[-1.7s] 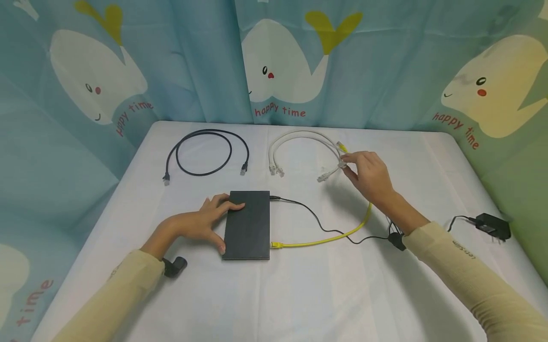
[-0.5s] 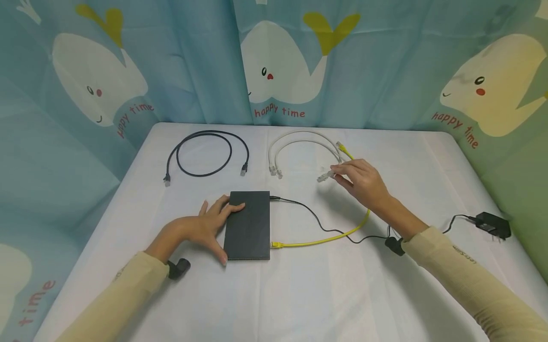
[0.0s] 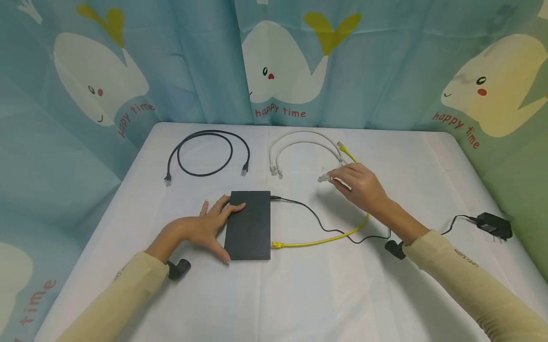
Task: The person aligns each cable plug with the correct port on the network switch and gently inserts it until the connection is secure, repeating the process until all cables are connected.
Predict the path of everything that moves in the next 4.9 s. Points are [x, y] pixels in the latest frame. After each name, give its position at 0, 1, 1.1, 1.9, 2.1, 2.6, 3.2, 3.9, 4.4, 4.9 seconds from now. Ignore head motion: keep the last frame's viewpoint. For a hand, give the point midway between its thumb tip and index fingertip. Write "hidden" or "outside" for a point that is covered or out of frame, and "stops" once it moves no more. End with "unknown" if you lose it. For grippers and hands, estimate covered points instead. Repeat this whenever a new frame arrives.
light gray ethernet cable: [313, 143] [322, 149] [324, 151] [338, 164] [338, 165] [342, 171] [345, 180] [345, 186] [346, 189] [347, 191]
right hand: [331, 178] [319, 192] [318, 195] [308, 214] [307, 216] [301, 223] [295, 228] [286, 235] [283, 238] [280, 240]

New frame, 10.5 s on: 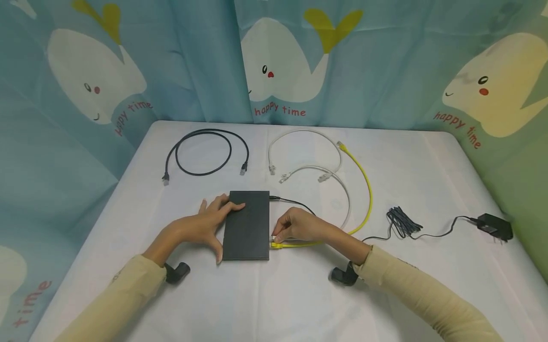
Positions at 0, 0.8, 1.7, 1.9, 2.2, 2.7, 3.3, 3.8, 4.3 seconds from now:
light gray ethernet cable: [348, 195] [347, 195] [347, 195] [320, 239] stops
right hand: [274, 242] [273, 242] [275, 239] [280, 233] [289, 225] [297, 206] [293, 177] [287, 167] [281, 163]

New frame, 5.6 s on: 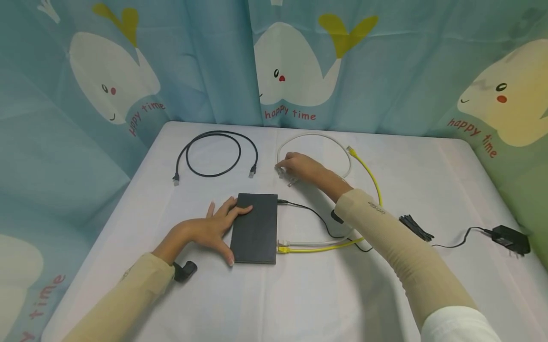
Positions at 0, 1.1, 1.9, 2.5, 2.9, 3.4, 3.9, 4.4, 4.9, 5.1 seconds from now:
white ethernet cable: [322, 135] [324, 137] [335, 142] [343, 147] [346, 150] [348, 151] [353, 156] [358, 159] [365, 166] [366, 166]
right hand: [281, 170] [284, 173] [280, 177] [279, 176] [279, 174] [280, 175] [281, 182] [284, 188] [288, 191] [289, 192]

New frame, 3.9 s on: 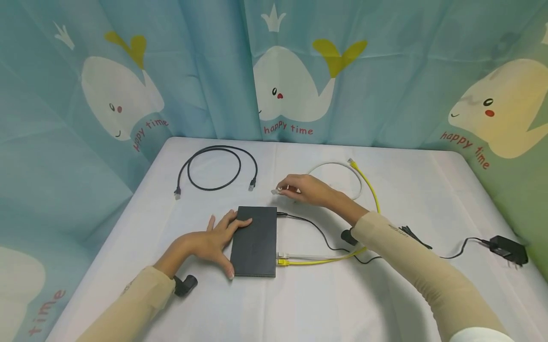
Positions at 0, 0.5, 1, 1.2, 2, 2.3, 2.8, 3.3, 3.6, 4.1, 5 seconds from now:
white ethernet cable: [348, 166] [353, 169] [360, 175] [361, 176] [368, 176] [369, 176] [376, 185] [377, 185] [378, 185] [379, 186] [380, 189]
right hand: [280, 193] [283, 198] [286, 202] [288, 202] [292, 211] [293, 214] [295, 218] [295, 221] [295, 221] [296, 225] [294, 231]

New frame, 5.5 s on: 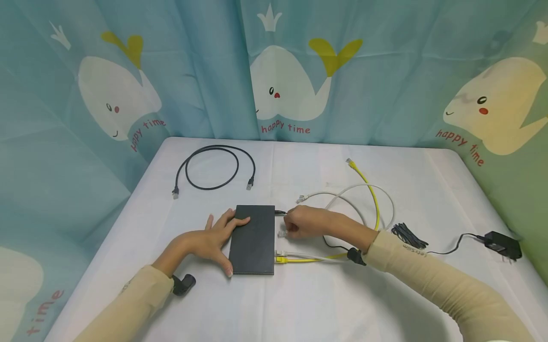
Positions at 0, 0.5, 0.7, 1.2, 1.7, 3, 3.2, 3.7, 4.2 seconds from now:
white ethernet cable: [384, 192] [385, 196] [385, 197] [387, 199] [388, 203] [390, 206] stops
right hand: [291, 234] [288, 240] [287, 241] [287, 245] stops

